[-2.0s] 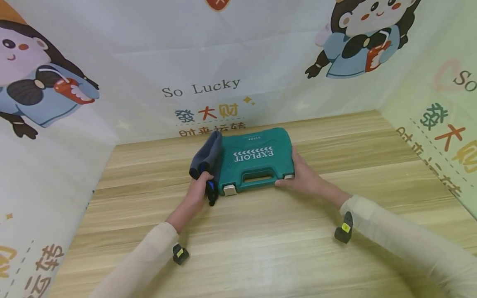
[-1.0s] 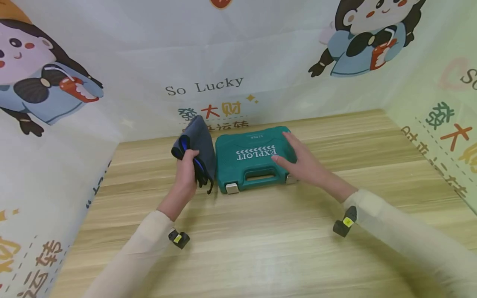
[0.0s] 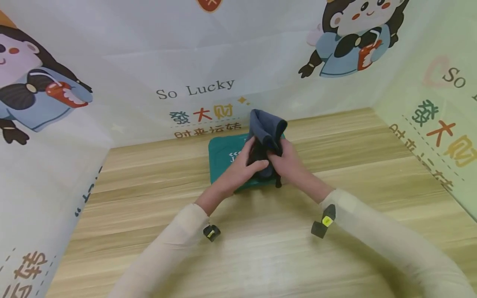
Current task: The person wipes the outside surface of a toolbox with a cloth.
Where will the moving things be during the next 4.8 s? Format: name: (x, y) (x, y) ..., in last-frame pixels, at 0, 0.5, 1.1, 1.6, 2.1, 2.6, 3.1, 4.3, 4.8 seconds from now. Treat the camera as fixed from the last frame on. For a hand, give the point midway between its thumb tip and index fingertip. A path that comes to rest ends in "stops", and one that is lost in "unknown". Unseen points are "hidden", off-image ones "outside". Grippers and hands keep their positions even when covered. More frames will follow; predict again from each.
teal plastic toolbox: (250, 160) (251, 159) (249, 161) (242, 152) (242, 161) (245, 172) stops
dark blue folded cloth: (266, 138) (295, 128) (309, 127) (315, 124) (316, 121) (305, 133) (302, 134) (234, 115) (217, 152)
left hand: (255, 146) (253, 181) (248, 180) (235, 151) (235, 133) (237, 145) (233, 142) (211, 182) (210, 182)
right hand: (259, 146) (289, 129) (301, 129) (306, 126) (306, 124) (298, 133) (294, 136) (234, 125) (210, 156)

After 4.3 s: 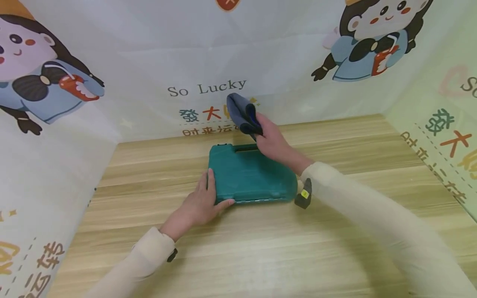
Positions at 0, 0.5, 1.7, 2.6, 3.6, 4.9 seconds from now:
dark blue folded cloth: (244, 115) (226, 152) (231, 151) (257, 147) (281, 143) (266, 150)
right hand: (245, 126) (218, 155) (229, 152) (251, 148) (274, 145) (249, 157)

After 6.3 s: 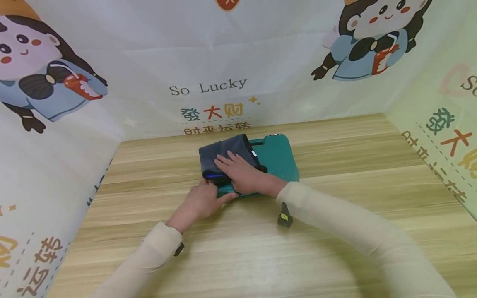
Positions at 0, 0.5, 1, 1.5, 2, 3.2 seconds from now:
dark blue folded cloth: (228, 159) (229, 168) (238, 174) (251, 174) (269, 169) (311, 158)
right hand: (219, 168) (223, 178) (242, 179) (256, 177) (275, 172) (307, 162)

